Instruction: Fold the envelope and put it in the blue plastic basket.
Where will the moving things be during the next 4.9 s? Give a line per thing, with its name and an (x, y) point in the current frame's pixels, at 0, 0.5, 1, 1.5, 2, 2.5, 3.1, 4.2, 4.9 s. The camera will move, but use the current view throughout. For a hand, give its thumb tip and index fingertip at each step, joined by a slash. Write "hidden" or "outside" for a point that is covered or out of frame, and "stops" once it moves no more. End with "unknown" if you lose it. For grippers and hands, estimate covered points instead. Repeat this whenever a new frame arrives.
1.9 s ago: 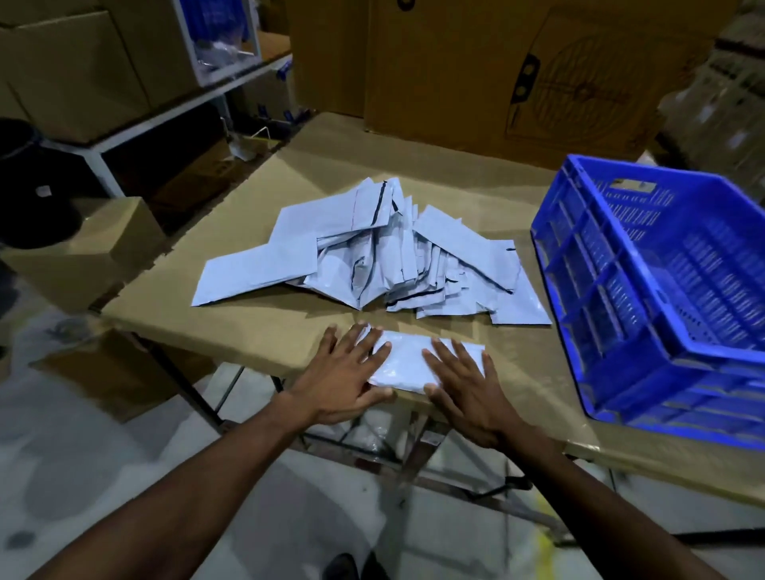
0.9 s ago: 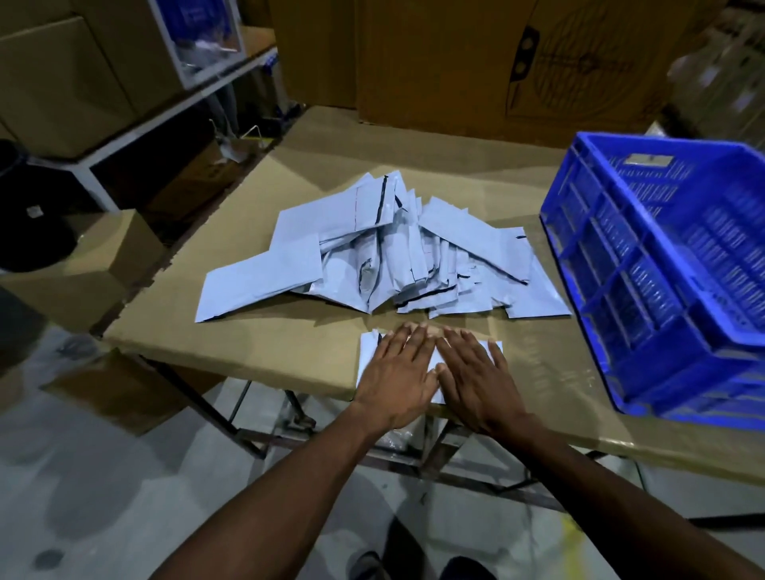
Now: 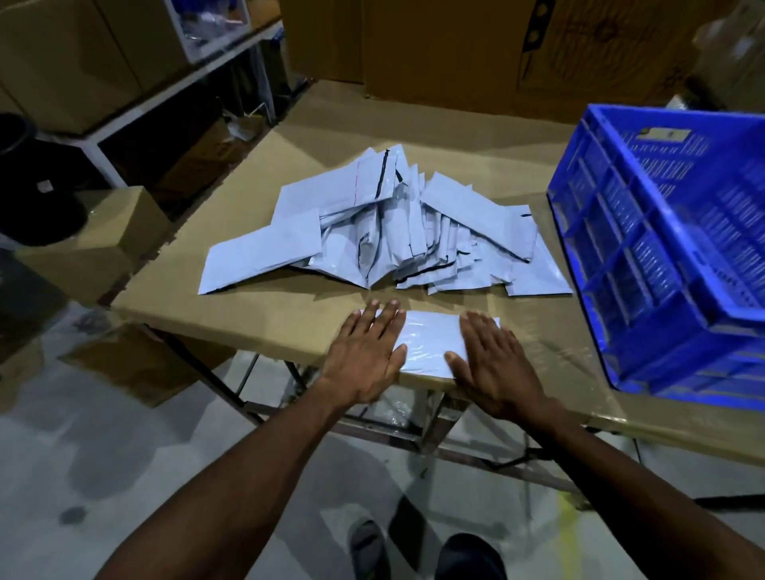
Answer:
white plastic envelope: (430, 344) (439, 344) (444, 344) (439, 343) (439, 341) (442, 339) (440, 322) (451, 334) (444, 335)
left hand: (403, 344)/(400, 308) (439, 338)/(429, 321) (418, 348)/(412, 312) (419, 349)/(411, 313) (420, 350)/(413, 313) (417, 343)/(417, 307) (391, 342)/(404, 312) (404, 331)/(399, 287) (409, 341)/(412, 307)
right hand: (453, 355)/(466, 321) (443, 350)/(444, 331) (468, 352)/(486, 321) (460, 357)/(473, 316) (445, 358)/(450, 316) (463, 369)/(463, 353) (463, 360)/(440, 350) (497, 329)/(477, 319) (440, 338)/(441, 310)

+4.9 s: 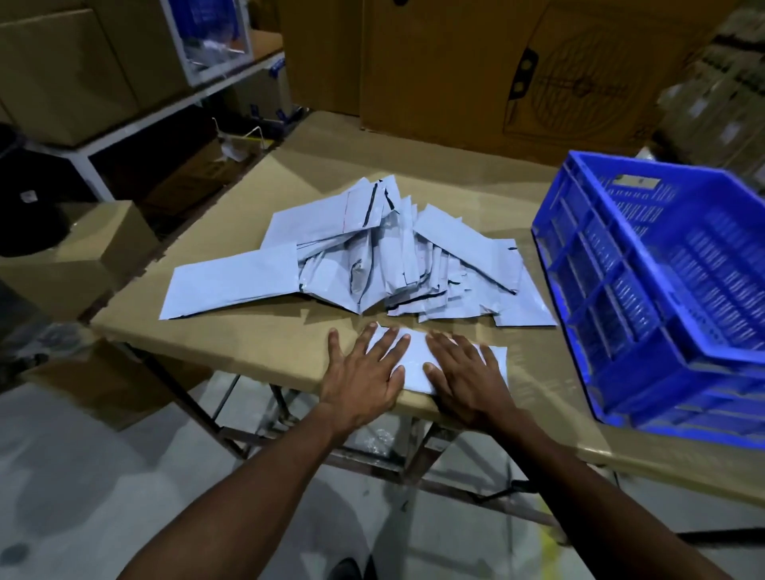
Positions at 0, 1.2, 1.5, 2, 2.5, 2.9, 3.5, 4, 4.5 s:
white plastic envelope: (434, 362) (439, 365) (433, 365) (434, 362) (432, 358) (447, 358) (554, 277) (727, 203) (630, 277)
left hand: (399, 368)/(402, 334) (427, 363)/(422, 333) (425, 367)/(418, 334) (419, 371)/(413, 333) (422, 384)/(416, 335) (398, 365)/(424, 335) (454, 368)/(441, 323) (513, 372)/(490, 339) (512, 371)/(492, 340)
right hand: (431, 365)/(431, 338) (476, 376)/(487, 348) (446, 368)/(442, 338) (444, 405)/(440, 360) (450, 398)/(442, 348) (484, 407)/(445, 391) (575, 300)/(554, 277) (746, 219)/(732, 194) (633, 296)/(609, 278)

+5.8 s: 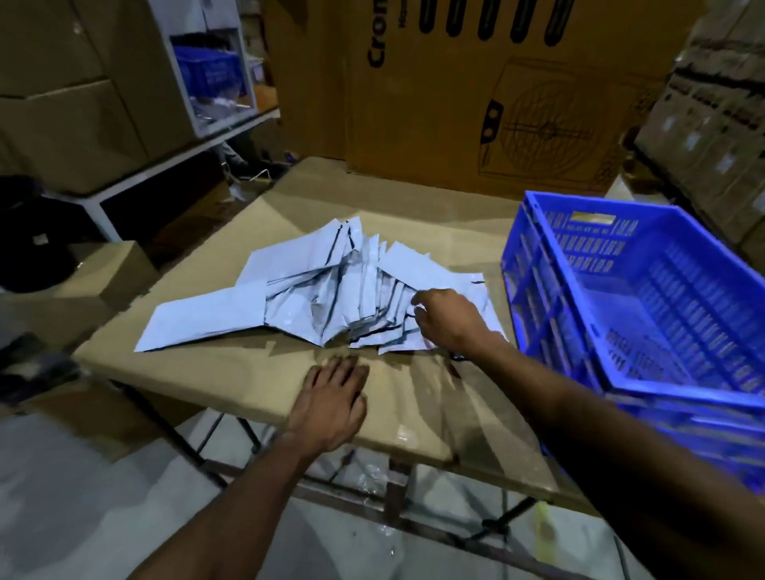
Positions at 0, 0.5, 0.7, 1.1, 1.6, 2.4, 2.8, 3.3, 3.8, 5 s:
white plastic envelope: (428, 274) (428, 276) (429, 278) (402, 347) (396, 396) (393, 400) (389, 400) (390, 401) (391, 401) (392, 391)
left hand: (362, 398)/(361, 373) (369, 395)/(367, 357) (369, 395)/(367, 357) (369, 399)/(343, 340) (330, 414)/(343, 390) (388, 396)/(386, 373) (357, 399)/(358, 365) (359, 400)/(357, 364) (387, 400)/(382, 382) (373, 420)/(376, 373)
right hand: (423, 310)/(420, 308) (446, 316)/(440, 289) (454, 312)/(445, 301) (435, 402)/(428, 368) (410, 424)/(406, 419) (410, 403)/(419, 380) (414, 400)/(431, 367) (412, 403)/(425, 371) (397, 408)/(405, 385) (422, 416)/(420, 413)

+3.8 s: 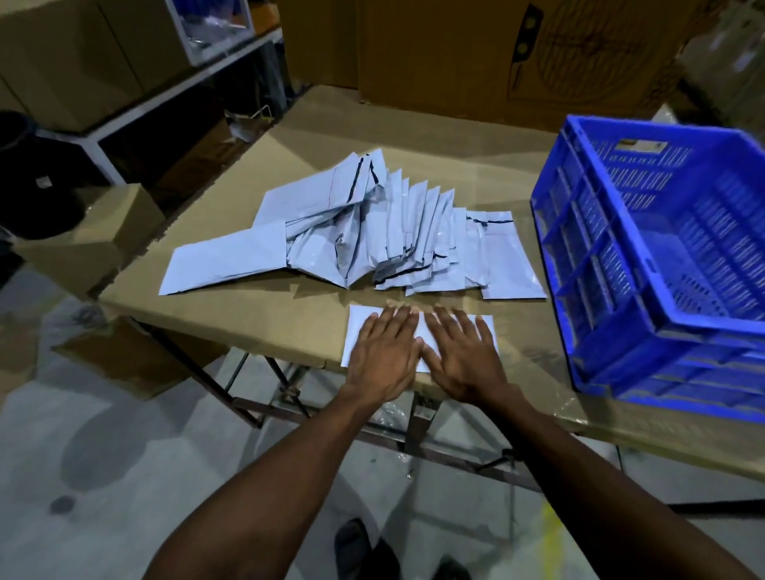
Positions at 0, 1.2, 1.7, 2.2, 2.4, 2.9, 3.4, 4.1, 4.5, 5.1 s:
white plastic envelope: (420, 341) (422, 331) (425, 330) (579, 207) (655, 176) (688, 237) (630, 252) hidden hidden hidden
white plastic envelope: (451, 267) (451, 267) (451, 267) (451, 267) (451, 267) (451, 267) (451, 267) (451, 267) (451, 267) (441, 287)
left hand: (416, 339)/(409, 322) (404, 359)/(404, 314) (388, 342)/(399, 310) (453, 342)/(438, 296) (474, 345)/(461, 302) (494, 342)/(479, 311) (494, 343)/(478, 316) (446, 350)/(440, 327) (405, 341)/(399, 316) (398, 337)/(395, 299)
right hand: (426, 347)/(432, 325) (453, 354)/(451, 351) (458, 365)/(448, 364) (587, 221)/(576, 204) (668, 186)/(652, 170) (699, 249)/(669, 229) (638, 272)/(616, 260) (587, 191)/(574, 180) (473, 290)/(455, 279) (430, 329)/(430, 322)

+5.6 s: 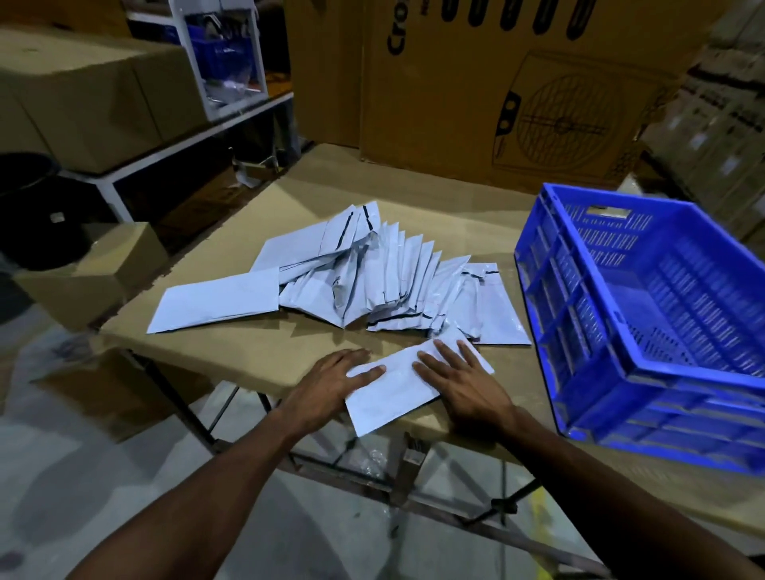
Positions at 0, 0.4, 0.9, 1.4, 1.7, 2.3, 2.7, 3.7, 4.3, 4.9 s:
white plastic envelope: (415, 380) (417, 379) (421, 378) (419, 378) (422, 378) (412, 379) (421, 380) (431, 367) (561, 262) (656, 293)
left hand: (350, 390)/(378, 368) (330, 366)/(342, 336) (399, 382)/(396, 360) (393, 381)/(388, 348) (376, 382)/(371, 348) (370, 374)/(375, 346) (402, 383)/(398, 350) (388, 371)/(402, 351) (441, 383)/(429, 337) (481, 385)/(467, 358)
right hand: (446, 391)/(423, 364) (448, 412)/(432, 375) (411, 382)/(413, 363) (436, 382)/(451, 353) (416, 374)/(426, 348) (441, 377)/(449, 349) (439, 383)/(450, 351) (440, 404)/(427, 402) (566, 267)/(560, 251) (670, 299)/(642, 274)

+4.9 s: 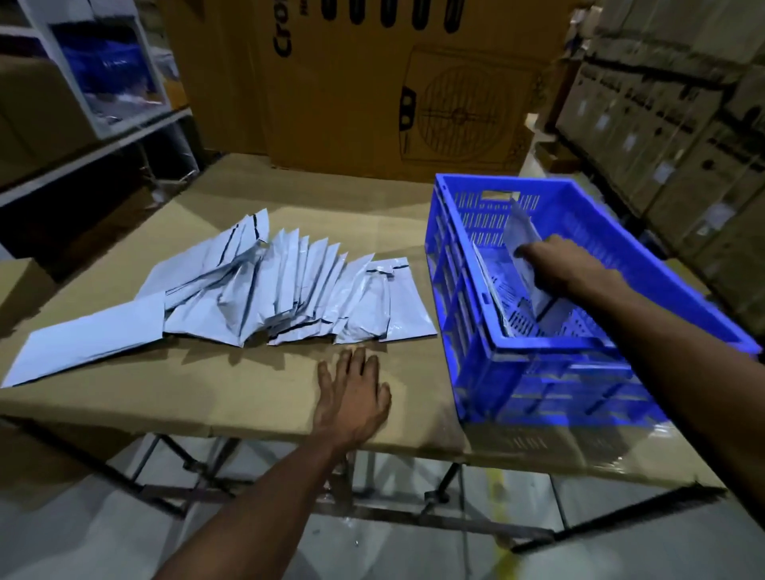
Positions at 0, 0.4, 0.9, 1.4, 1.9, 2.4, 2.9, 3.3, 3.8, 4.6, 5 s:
white plastic envelope: (534, 269) (496, 291) hidden hidden hidden hidden hidden hidden hidden hidden hidden
white plastic envelope: (367, 306) (367, 306) (367, 306) (367, 306) (350, 354) (336, 387) (331, 387) stops
left hand: (385, 384)/(373, 358) (382, 385)/(372, 363) (352, 393)/(354, 363) (310, 393)/(308, 368) (315, 395)/(301, 352) (263, 412)/(295, 368) (261, 375)/(281, 351) (312, 396)/(307, 365) (312, 400)/(310, 371) (286, 393)/(288, 366) (285, 395)/(287, 363)
right hand: (544, 273)/(520, 252) (498, 296)/(493, 289) (402, 251)/(397, 243) (389, 333)/(376, 317) (331, 394)/(332, 381) (322, 422)/(310, 374) (304, 417)/(316, 375) (321, 388)/(329, 371) (319, 394)/(327, 370) (327, 394)/(338, 365) (345, 392)/(359, 356)

